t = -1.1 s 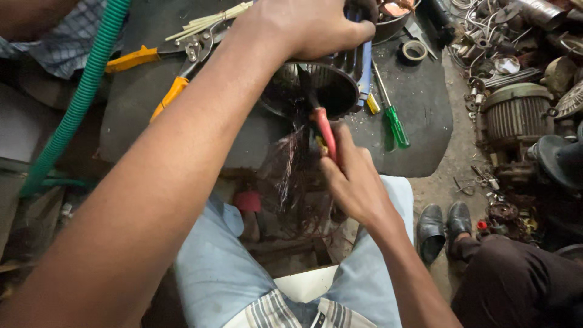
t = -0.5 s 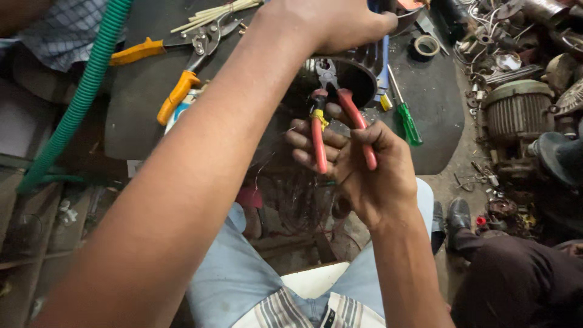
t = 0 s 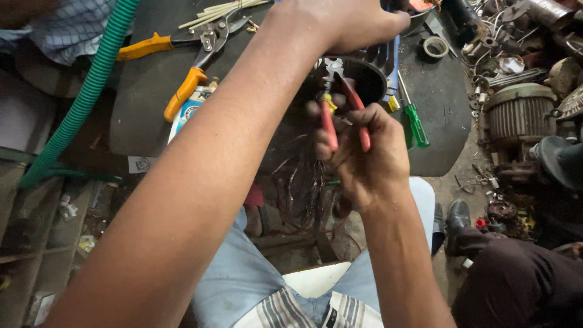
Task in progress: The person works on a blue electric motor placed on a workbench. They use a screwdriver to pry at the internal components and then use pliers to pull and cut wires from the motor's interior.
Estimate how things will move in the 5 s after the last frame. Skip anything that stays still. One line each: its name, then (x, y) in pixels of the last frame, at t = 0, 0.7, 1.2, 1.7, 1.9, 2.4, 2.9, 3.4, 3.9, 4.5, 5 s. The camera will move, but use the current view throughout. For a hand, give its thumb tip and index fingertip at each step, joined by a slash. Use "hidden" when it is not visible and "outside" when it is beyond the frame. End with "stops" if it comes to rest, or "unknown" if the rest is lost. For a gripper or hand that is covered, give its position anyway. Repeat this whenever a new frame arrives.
red-handled pliers: (340, 98) (360, 186) (360, 126) (338, 95) (337, 90) (336, 141) (347, 229) (355, 115) (340, 91) (343, 103) (359, 229)
left hand: (399, 18)/(383, 6) (396, 23)/(394, 4) (397, 18)/outside (392, 13)/outside (391, 14)/outside (389, 13)/outside (390, 18)/outside (393, 14)/outside (391, 12)/outside (391, 15)/outside outside
right hand: (355, 113)/(334, 96) (376, 233)/(369, 188) (395, 156)/(362, 119) (362, 116)/(334, 95) (361, 105)/(337, 81) (360, 180)/(353, 134) (384, 275)/(378, 228) (395, 144)/(359, 114) (372, 108)/(340, 78) (363, 137)/(344, 94) (387, 286)/(367, 239)

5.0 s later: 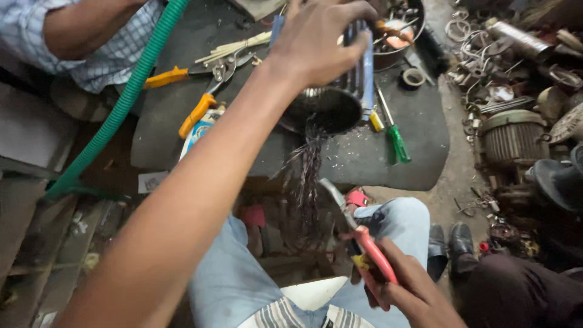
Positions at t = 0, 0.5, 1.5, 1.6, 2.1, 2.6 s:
red-handled pliers: (358, 239) (383, 163) (370, 151) stops
blue electric motor: (324, 71) (324, 71) (317, 73) (311, 72) (313, 75) (317, 73)
bundle of dark copper wires: (308, 173) (308, 173) (310, 186) (304, 181) (323, 171) (323, 171)
left hand: (369, 37)/(374, 18) (323, 130)/(326, 120) (318, 126)/(319, 113) (314, 117)/(316, 107) (291, 145)/(298, 159) (254, 169)/(248, 154)
right hand: (387, 292)/(366, 249) (377, 190)/(391, 178) (299, 41)/(295, 17) (279, 59)/(279, 34) (288, 78)/(287, 60) (292, 77)/(289, 60)

